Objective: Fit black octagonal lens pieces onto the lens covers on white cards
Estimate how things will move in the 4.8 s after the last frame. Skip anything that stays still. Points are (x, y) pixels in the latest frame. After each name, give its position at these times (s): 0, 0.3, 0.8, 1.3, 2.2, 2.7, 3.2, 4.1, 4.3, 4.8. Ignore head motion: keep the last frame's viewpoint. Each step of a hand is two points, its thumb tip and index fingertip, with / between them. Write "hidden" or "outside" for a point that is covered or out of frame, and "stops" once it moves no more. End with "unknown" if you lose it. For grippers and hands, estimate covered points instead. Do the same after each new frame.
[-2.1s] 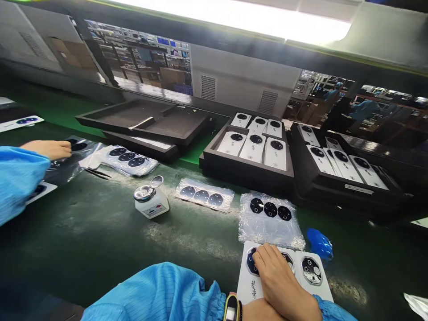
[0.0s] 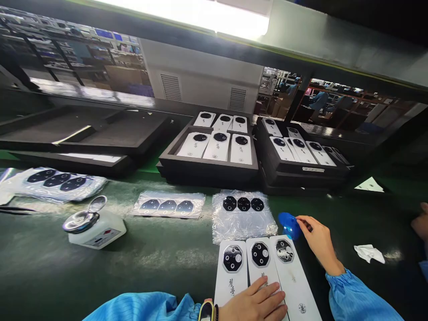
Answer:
white cleaning wipe: (369, 253) (369, 253) (369, 253) (369, 253) (369, 253) (366, 254) (305, 285) (279, 280) (289, 296) (279, 284)
left hand: outside/(285, 306) outside/(286, 307) outside/(284, 309) (287, 319)/(285, 311) outside/(282, 311) outside/(286, 313) (298, 291)/(302, 284) (308, 273)/(302, 259) (313, 281)/(306, 265) (316, 269)/(299, 254)
right hand: (297, 218)/(292, 221) (303, 220)/(293, 220) (295, 238)/(290, 225) (291, 226)/(287, 217) (338, 226)/(332, 216) (366, 238)/(367, 249) (331, 279)/(316, 284) (307, 306)/(300, 308) (326, 309)/(316, 312) (318, 293)/(305, 285)

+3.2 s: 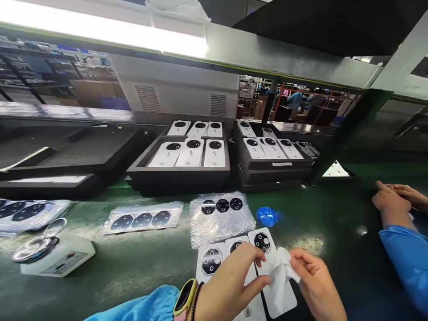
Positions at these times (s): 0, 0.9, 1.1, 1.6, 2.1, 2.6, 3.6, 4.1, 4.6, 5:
white cleaning wipe: (282, 271) (257, 276) (264, 289) (255, 279) (252, 275) (257, 271) (288, 284) (287, 287) (280, 281) (245, 286)
left hand: (262, 274)/(265, 268) (262, 254)/(259, 244) (263, 260)/(261, 248) (264, 249)/(258, 240) (258, 253)/(260, 234) (254, 253)/(257, 231) (267, 270)/(260, 282) (265, 279)/(259, 276) (266, 276)/(256, 252) (254, 275)/(257, 258)
right hand: (285, 257)/(279, 265) (265, 285)/(264, 289) (277, 282)/(274, 288) (273, 271)/(267, 268) (255, 269)/(248, 257) (258, 266)/(257, 257) (278, 272)/(283, 274) (288, 280)/(291, 283) (303, 278)/(293, 280) (283, 263)/(272, 236)

